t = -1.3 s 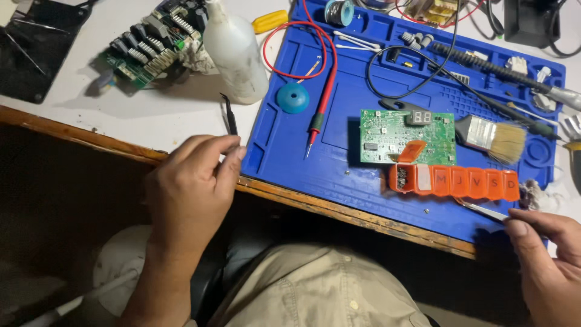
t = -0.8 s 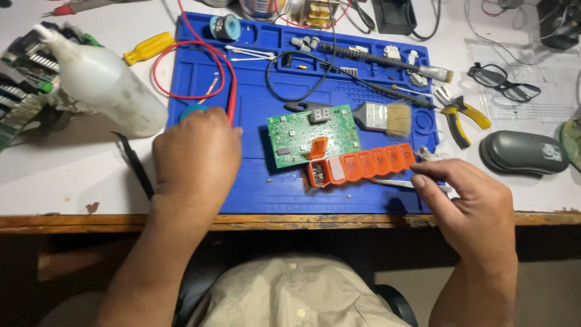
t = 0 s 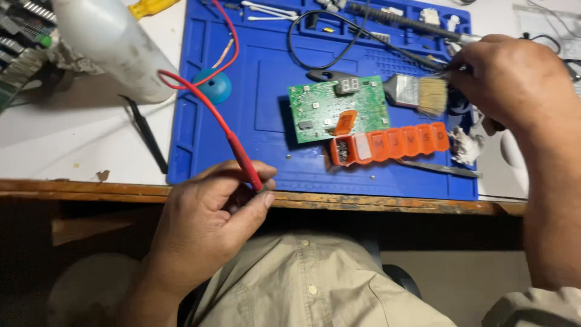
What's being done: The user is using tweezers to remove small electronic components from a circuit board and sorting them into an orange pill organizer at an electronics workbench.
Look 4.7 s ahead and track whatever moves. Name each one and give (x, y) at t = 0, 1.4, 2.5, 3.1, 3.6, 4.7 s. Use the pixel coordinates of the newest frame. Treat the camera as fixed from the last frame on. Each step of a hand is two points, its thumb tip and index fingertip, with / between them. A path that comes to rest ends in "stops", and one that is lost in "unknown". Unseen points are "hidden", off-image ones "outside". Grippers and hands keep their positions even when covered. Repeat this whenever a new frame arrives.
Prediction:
red multimeter probe: (247, 165) (225, 180) (226, 177) (225, 175) (229, 176) (231, 173)
black multimeter probe: (438, 66) (366, 190) (360, 184) (363, 184) (363, 185) (358, 181)
left hand: (270, 200)/(272, 185) (271, 179)/(263, 164) stops
right hand: (453, 81)/(464, 72) (344, 191)/(347, 177) (337, 188)/(335, 176) stops

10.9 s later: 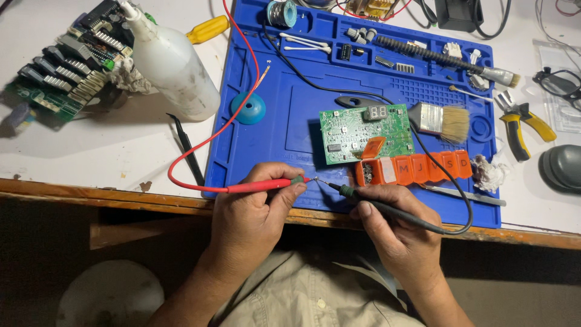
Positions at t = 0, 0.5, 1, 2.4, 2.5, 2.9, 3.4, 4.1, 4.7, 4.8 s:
red multimeter probe: (264, 185) (265, 186) (265, 185) (267, 187) (267, 185) (266, 186) (266, 188) (265, 189) (255, 144) (260, 141)
black multimeter probe: (389, 208) (388, 208) (391, 208) (387, 208) (387, 207) (390, 210) (388, 214) (386, 210) (489, 126) (471, 120)
left hand: (301, 189)/(296, 180) (301, 188)/(296, 179) (301, 188)/(297, 181) (302, 191)/(299, 183) (302, 192)/(298, 183) (302, 190)/(298, 184) (302, 191)/(298, 183) (302, 192)/(299, 185) (284, 170)/(260, 166) (286, 173)/(256, 155)
right hand: (364, 209)/(363, 196) (365, 209)/(364, 196) (367, 210)/(366, 196) (364, 211)/(360, 198) (364, 211)/(359, 199) (366, 212)/(365, 198) (363, 213)/(362, 199) (364, 215)/(360, 201) (476, 156)/(474, 144) (465, 144)/(476, 124)

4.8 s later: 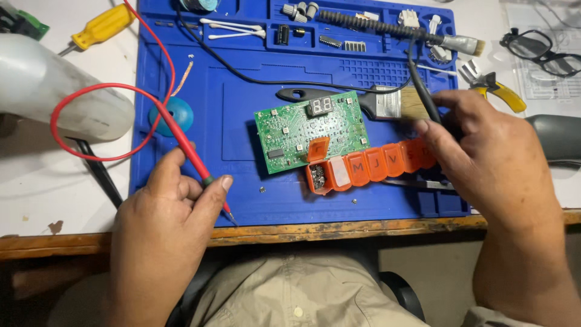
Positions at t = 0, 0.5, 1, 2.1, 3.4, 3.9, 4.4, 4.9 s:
red multimeter probe: (191, 154) (210, 147) (191, 116) stops
black multimeter probe: (428, 104) (405, 86) (397, 82) stops
orange pill organizer: (374, 164) (374, 164) (379, 160) (313, 23) (305, 38) stops
green circuit board with digit display: (311, 132) (311, 132) (311, 132) (311, 132) (294, 147) (292, 148) (290, 147) (296, 149)
yellow and blue soldering iron: hidden hidden hidden hidden outside outside (441, 102) (457, 167)
left hand: (225, 189)/(189, 171) (253, 189)/(230, 155) (338, 201)/(328, 147) (251, 210)/(243, 194) (279, 204)/(288, 126) (264, 224)/(254, 170) (290, 198)/(270, 129) (292, 198)/(270, 128)
right hand: (426, 130)/(438, 105) (407, 101)/(412, 77) (401, 180)/(396, 135) (339, 66)/(350, 14) outside outside (485, 90)/(471, 73) (481, 187)/(462, 163)

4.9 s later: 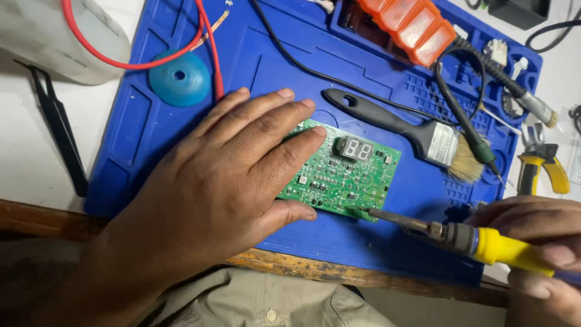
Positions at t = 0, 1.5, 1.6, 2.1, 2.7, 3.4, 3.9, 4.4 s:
yellow and blue soldering iron: (508, 252) (474, 265) (474, 266) (460, 262) (455, 265) (452, 263) stops
left hand: (310, 226)/(317, 142) (317, 215)/(312, 141) (317, 217)/(314, 141) (312, 221)/(314, 139) stops
right hand: (525, 282)/(511, 246) (476, 292)/(463, 264) (480, 293)/(461, 266) (467, 303)/(480, 285) (465, 307)/(474, 287) (453, 299)/(471, 285) (459, 305)/(470, 288) (457, 302)/(467, 287)

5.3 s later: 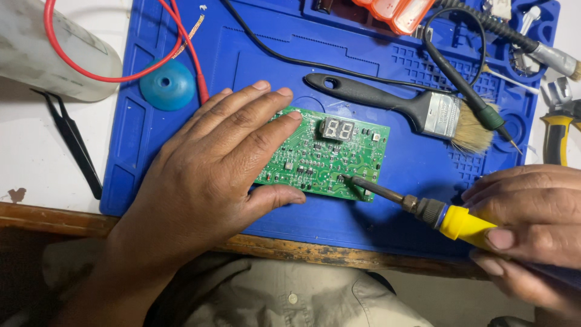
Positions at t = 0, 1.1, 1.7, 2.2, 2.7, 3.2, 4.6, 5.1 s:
black curved tweezers: (74, 144) (74, 144) (74, 144) (74, 144) (74, 144) (74, 144) (69, 137) (194, 241)
yellow and blue soldering iron: (467, 226) (467, 225) (463, 233) (466, 235) (467, 228) (468, 226) (459, 192) (459, 221)
left hand: (306, 206)/(294, 126) (305, 206)/(293, 125) (305, 208)/(293, 124) (304, 207)/(294, 124) (303, 206)/(294, 127) (300, 201)/(297, 126) (97, 154)/(72, 157) (185, 259)/(184, 225)
right hand: (477, 264)/(482, 251) (488, 267)/(492, 249) (471, 271)/(483, 261) (472, 273)/(483, 259) (485, 269)/(493, 250) (488, 267)/(493, 250) (470, 215)/(476, 213) (475, 259)/(480, 238)

